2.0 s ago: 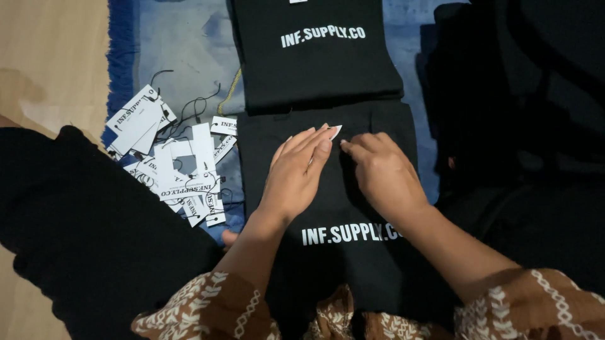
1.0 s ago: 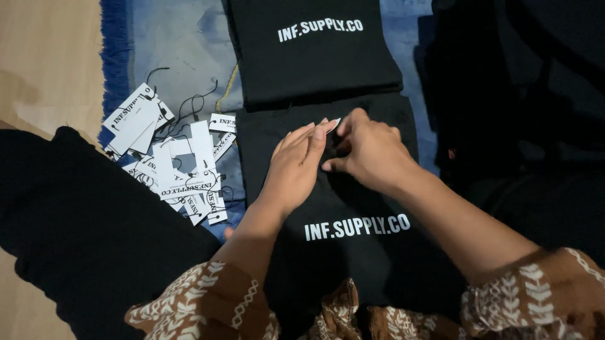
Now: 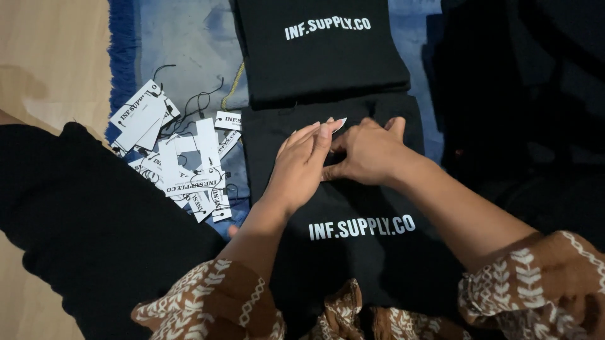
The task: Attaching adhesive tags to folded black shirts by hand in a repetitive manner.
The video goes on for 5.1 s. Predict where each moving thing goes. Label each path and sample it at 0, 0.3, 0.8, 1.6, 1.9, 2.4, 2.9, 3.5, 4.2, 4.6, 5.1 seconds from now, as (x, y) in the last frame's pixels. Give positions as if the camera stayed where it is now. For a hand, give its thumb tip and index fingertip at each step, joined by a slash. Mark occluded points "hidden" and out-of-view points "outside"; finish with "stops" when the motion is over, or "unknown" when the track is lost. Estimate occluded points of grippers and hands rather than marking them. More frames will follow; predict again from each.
white INF.SUPPLY.CO tag: (338, 126) (337, 127) (338, 126) (340, 126) (339, 126) (332, 141) (339, 139) (341, 143) (338, 144) (336, 139) (335, 126)
left hand: (328, 122)/(340, 125) (326, 122)/(338, 126) (327, 121)/(338, 125) (332, 126)/(338, 122) (330, 126)/(339, 124) (346, 141)/(334, 123) (326, 133)/(343, 129) (345, 152)/(338, 127) (346, 156)/(342, 132) (353, 158)/(341, 128) (340, 143)/(337, 124)
right hand: (322, 177)/(338, 162) (320, 174)/(336, 162) (321, 172)/(336, 164) (344, 148)/(366, 115) (348, 156)/(347, 128) (349, 156)/(344, 134) (351, 153)/(345, 140) (354, 152)/(358, 133) (364, 144)/(357, 116) (363, 151)/(348, 131) (353, 164)/(340, 131)

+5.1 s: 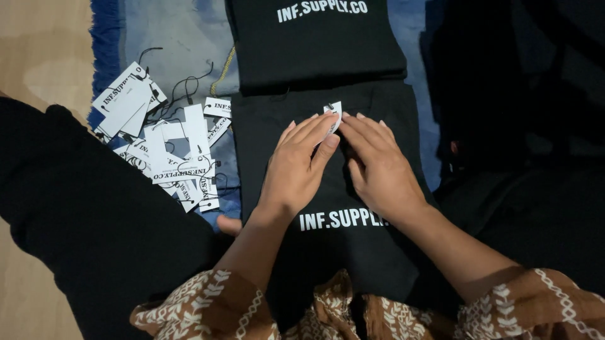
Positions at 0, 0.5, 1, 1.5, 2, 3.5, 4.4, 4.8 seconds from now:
white INF.SUPPLY.CO tag: (334, 119) (334, 121) (333, 127) (333, 126) (332, 139) (331, 151) stops
left hand: (339, 137)/(336, 116) (340, 138)/(337, 118) (342, 141)/(337, 120) (342, 142)/(337, 122) (343, 151)/(337, 117) (277, 102)/(255, 96) (171, 136)/(174, 138) (177, 131)/(155, 121)
right hand: (353, 159)/(339, 124) (353, 163)/(335, 136) (349, 155)/(341, 135) (335, 151)/(348, 128) (367, 141)/(367, 119) (347, 113)/(345, 85) (347, 119)/(341, 91) (347, 118)/(341, 90)

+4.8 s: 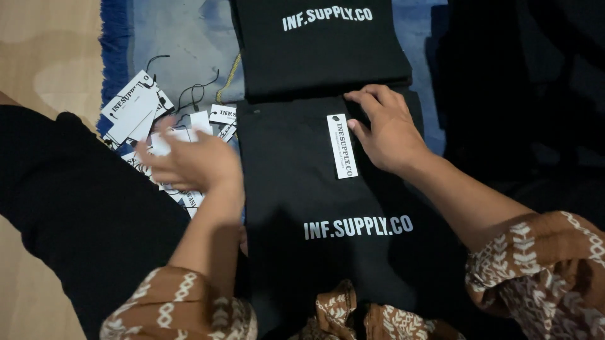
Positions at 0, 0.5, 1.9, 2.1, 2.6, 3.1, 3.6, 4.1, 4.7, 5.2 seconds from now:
white INF.SUPPLY.CO tag: (342, 146) (342, 146) (342, 146) (342, 146) (342, 146) (342, 146) (342, 146) (342, 146) (346, 144) (342, 127)
left hand: (194, 135)/(175, 124) (259, 115)/(252, 117) (326, 119)/(325, 108) (319, 120)/(321, 101) (341, 104)/(329, 107) (321, 109)/(325, 108) (302, 115)/(283, 86) (313, 145)/(298, 120) (356, 176)/(335, 133) (336, 150)/(335, 130)
right hand: (354, 124)/(349, 99) (354, 124)/(349, 98) (356, 128)/(359, 112) (355, 118)/(355, 99) (353, 113)/(354, 103) (365, 110)/(356, 106) (385, 122)/(382, 89) (363, 146)/(365, 122) (371, 171)/(354, 135) (374, 171)/(347, 137)

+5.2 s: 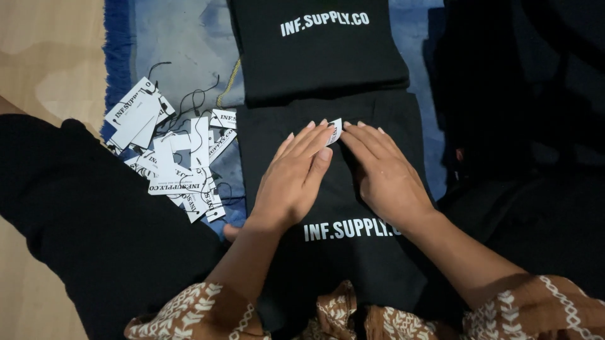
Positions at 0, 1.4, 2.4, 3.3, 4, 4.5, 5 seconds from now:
right hand: (373, 171)/(343, 136) (369, 170)/(339, 140) (338, 158)/(342, 147) (342, 157)/(342, 141) (331, 153)/(343, 151) (335, 153)/(341, 152) (338, 155)/(350, 153)

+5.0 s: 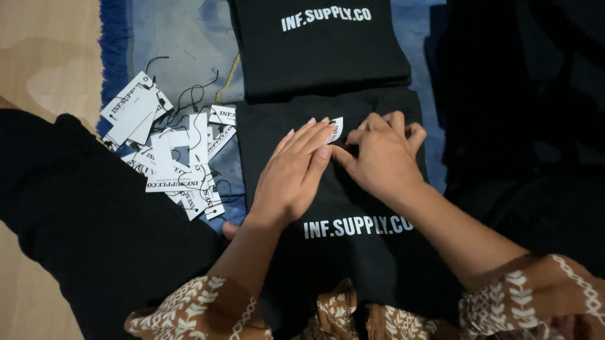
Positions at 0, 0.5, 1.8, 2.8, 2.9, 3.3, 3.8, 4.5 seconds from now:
white INF.SUPPLY.CO tag: (336, 130) (336, 130) (335, 129) (334, 135) (334, 136) (338, 144) stops
left hand: (330, 149)/(333, 127) (331, 150)/(334, 127) (331, 147)/(334, 126) (336, 152)/(334, 128) (337, 153)/(333, 128) (351, 169)/(333, 130) (322, 141)/(306, 105) (297, 138)/(272, 112)
right hand: (340, 151)/(352, 149) (334, 156)/(353, 152) (336, 153)/(342, 134) (337, 154)/(343, 146) (336, 155)/(346, 151) (346, 154)/(352, 150) (363, 135)/(368, 97) (401, 130)/(415, 101)

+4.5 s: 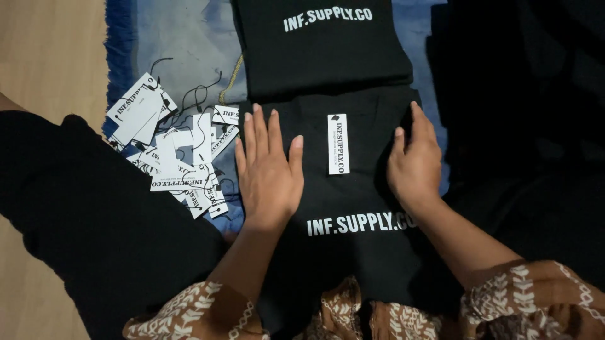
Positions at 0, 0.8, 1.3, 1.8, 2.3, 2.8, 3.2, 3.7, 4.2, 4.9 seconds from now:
folded black shirt with white logo: (339, 195) (339, 193) (338, 191) (340, 186) (341, 189) (339, 186) (340, 182) (345, 185) stops
left hand: (299, 138)/(274, 113) (264, 133)/(243, 133) (261, 135)/(250, 129) (255, 133)/(243, 122) (263, 136)/(244, 124) (270, 135)/(244, 124) (270, 141)/(241, 114) (309, 148)/(284, 127) (307, 147)/(283, 126) (305, 147)/(282, 126)
right hand: (401, 132)/(415, 103) (396, 139)/(410, 121) (408, 132)/(432, 101) (416, 116)/(427, 103) (410, 128)/(419, 123) (403, 133)/(419, 127) (408, 131)/(422, 117) (382, 142)/(384, 120) (398, 150)/(386, 120) (394, 149)/(385, 120)

